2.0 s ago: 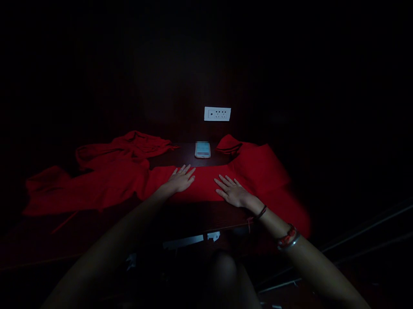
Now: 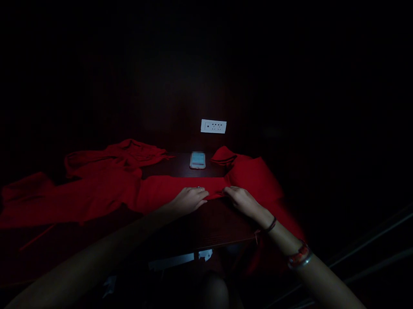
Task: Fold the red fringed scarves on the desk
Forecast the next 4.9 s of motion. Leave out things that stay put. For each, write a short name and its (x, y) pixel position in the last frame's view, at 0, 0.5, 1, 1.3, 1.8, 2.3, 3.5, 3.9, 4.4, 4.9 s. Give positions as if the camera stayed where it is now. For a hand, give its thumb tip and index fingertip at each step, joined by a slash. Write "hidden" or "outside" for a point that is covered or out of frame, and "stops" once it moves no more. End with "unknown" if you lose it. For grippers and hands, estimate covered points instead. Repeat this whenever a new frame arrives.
long red fringed scarf: (200, 184) (206, 188) (208, 188) (209, 188) (198, 190) (193, 193) (204, 195) (191, 190) (204, 183) (216, 196)
left hand: (206, 202)/(206, 198) (202, 201)/(201, 202) (202, 203)/(203, 204) (202, 197)/(202, 199) (229, 204)/(230, 193) (221, 193)/(225, 191) (234, 210)/(247, 204) (225, 185)/(237, 178) (220, 206)/(230, 205) (238, 170)/(232, 163)
right hand: (228, 196)/(222, 195) (233, 204)/(229, 203) (242, 204)/(237, 202) (241, 204)/(237, 197) (246, 196)/(243, 196) (254, 198)/(251, 192) (270, 202)/(262, 193) (274, 186)/(268, 185) (271, 197)/(269, 200) (271, 201)/(267, 202)

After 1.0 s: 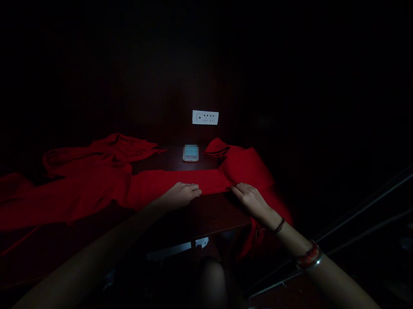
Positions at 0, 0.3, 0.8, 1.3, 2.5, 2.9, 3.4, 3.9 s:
long red fringed scarf: (201, 180) (202, 180) (191, 182) (187, 186) (197, 187) (184, 182) (197, 176) (210, 188)
left hand: (196, 195)/(197, 196) (196, 189)/(196, 191) (222, 194)/(223, 183) (215, 184)/(219, 182) (228, 199)/(241, 193) (218, 176)/(229, 169) (213, 196)/(224, 195) (231, 161)/(225, 154)
right hand: (235, 193)/(230, 191) (234, 193)/(230, 187) (239, 186)/(236, 185) (246, 187)/(243, 181) (261, 190)/(254, 182) (265, 174)/(260, 174) (262, 185)/(261, 188) (263, 188)/(259, 190)

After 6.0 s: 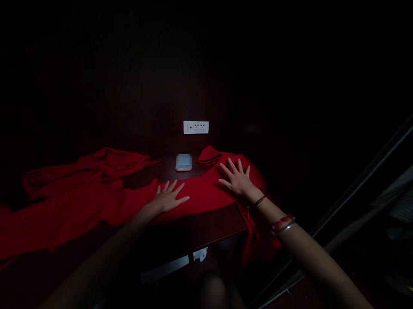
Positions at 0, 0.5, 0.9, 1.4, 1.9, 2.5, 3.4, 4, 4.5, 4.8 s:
long red fringed scarf: (197, 194) (198, 193) (196, 192) (184, 199) (188, 194) (190, 191) (193, 189) (192, 193) (191, 197) (189, 195)
right hand: (219, 181)/(221, 165) (230, 173)/(232, 159) (238, 176)/(236, 165) (192, 202)/(189, 187) (201, 204)/(196, 192) (210, 201)/(206, 198) (211, 200)/(211, 202) (222, 205)/(219, 204) (214, 208)/(210, 206) (202, 210)/(202, 210)

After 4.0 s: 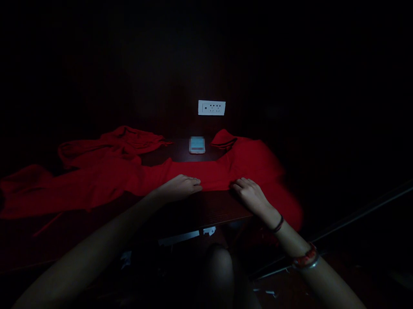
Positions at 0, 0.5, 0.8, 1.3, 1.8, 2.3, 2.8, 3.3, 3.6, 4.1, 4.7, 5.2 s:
long red fringed scarf: (206, 175) (205, 179) (203, 177) (203, 162) (237, 158) (238, 162) (219, 161) (200, 166) (192, 164) (201, 166) (195, 164) (192, 170)
left hand: (194, 188)/(198, 191) (201, 170)/(202, 166) (199, 170)/(201, 162) (209, 145)/(208, 145) (261, 126)/(260, 128) (248, 148)/(246, 138) (202, 174)/(210, 168) (172, 193)/(169, 163) (132, 160)/(144, 145) (180, 179)/(188, 165) (81, 131)/(96, 115) (137, 200)/(151, 175)
right hand: (236, 189)/(233, 188) (228, 192)/(224, 189) (216, 192)/(215, 192) (234, 173)/(222, 166) (289, 159)/(284, 156) (278, 166)/(277, 165) (238, 174)/(231, 169) (245, 159)/(241, 157) (244, 166)/(239, 164) (243, 161)/(244, 164) (249, 159)/(249, 164) (241, 170)/(234, 159)

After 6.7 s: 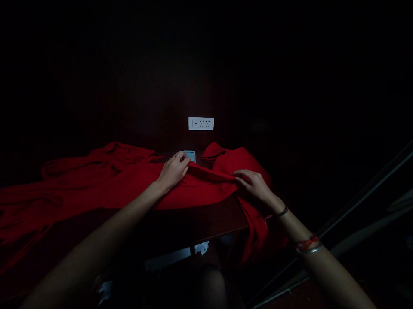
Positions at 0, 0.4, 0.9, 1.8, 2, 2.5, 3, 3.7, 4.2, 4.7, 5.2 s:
long red fringed scarf: (190, 189) (196, 189) (188, 187) (187, 189) (186, 189) (187, 190) (196, 190) (198, 197) (193, 185) (190, 194) (181, 197)
left hand: (188, 169)/(190, 168) (185, 199)/(189, 196) (220, 199)/(219, 191) (212, 192)/(218, 188) (210, 193)/(215, 190) (212, 199)/(220, 192) (188, 185)/(183, 182) (203, 191)/(205, 186) (207, 203)/(208, 205) (176, 176)/(175, 179) (172, 182)/(175, 184)
right hand: (237, 179)/(232, 176) (240, 191)/(233, 180) (234, 189)/(230, 186) (237, 183)/(236, 184) (236, 184)/(235, 184) (236, 186)/(233, 184) (233, 189)/(230, 187) (225, 197)/(223, 198) (226, 199)/(224, 199) (209, 170)/(202, 170) (196, 176)/(195, 176)

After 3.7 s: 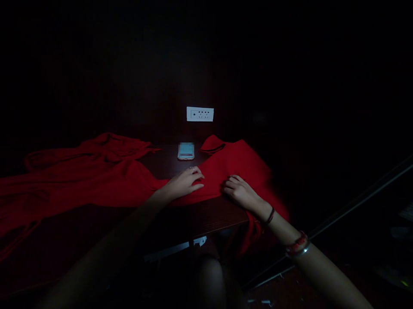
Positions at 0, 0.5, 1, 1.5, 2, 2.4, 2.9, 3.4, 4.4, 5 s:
long red fringed scarf: (197, 191) (191, 180) (188, 188) (178, 192) (182, 184) (182, 183) (173, 181) (167, 186) (169, 180) (174, 178)
left hand: (202, 186)/(204, 180) (206, 198)/(207, 200) (174, 170)/(173, 172) (169, 175)/(172, 178) (171, 172)/(167, 174) (164, 166)/(164, 170) (114, 181)/(122, 175) (68, 192)/(83, 180) (135, 188)/(146, 177) (156, 190)/(165, 188)
right hand: (224, 192)/(222, 192) (225, 193)/(223, 194) (208, 163)/(201, 163) (194, 170)/(193, 170) (201, 163)/(197, 164) (201, 163)/(198, 163) (207, 163)/(204, 165) (207, 165)/(206, 167) (191, 166)/(187, 164) (189, 189)/(187, 190)

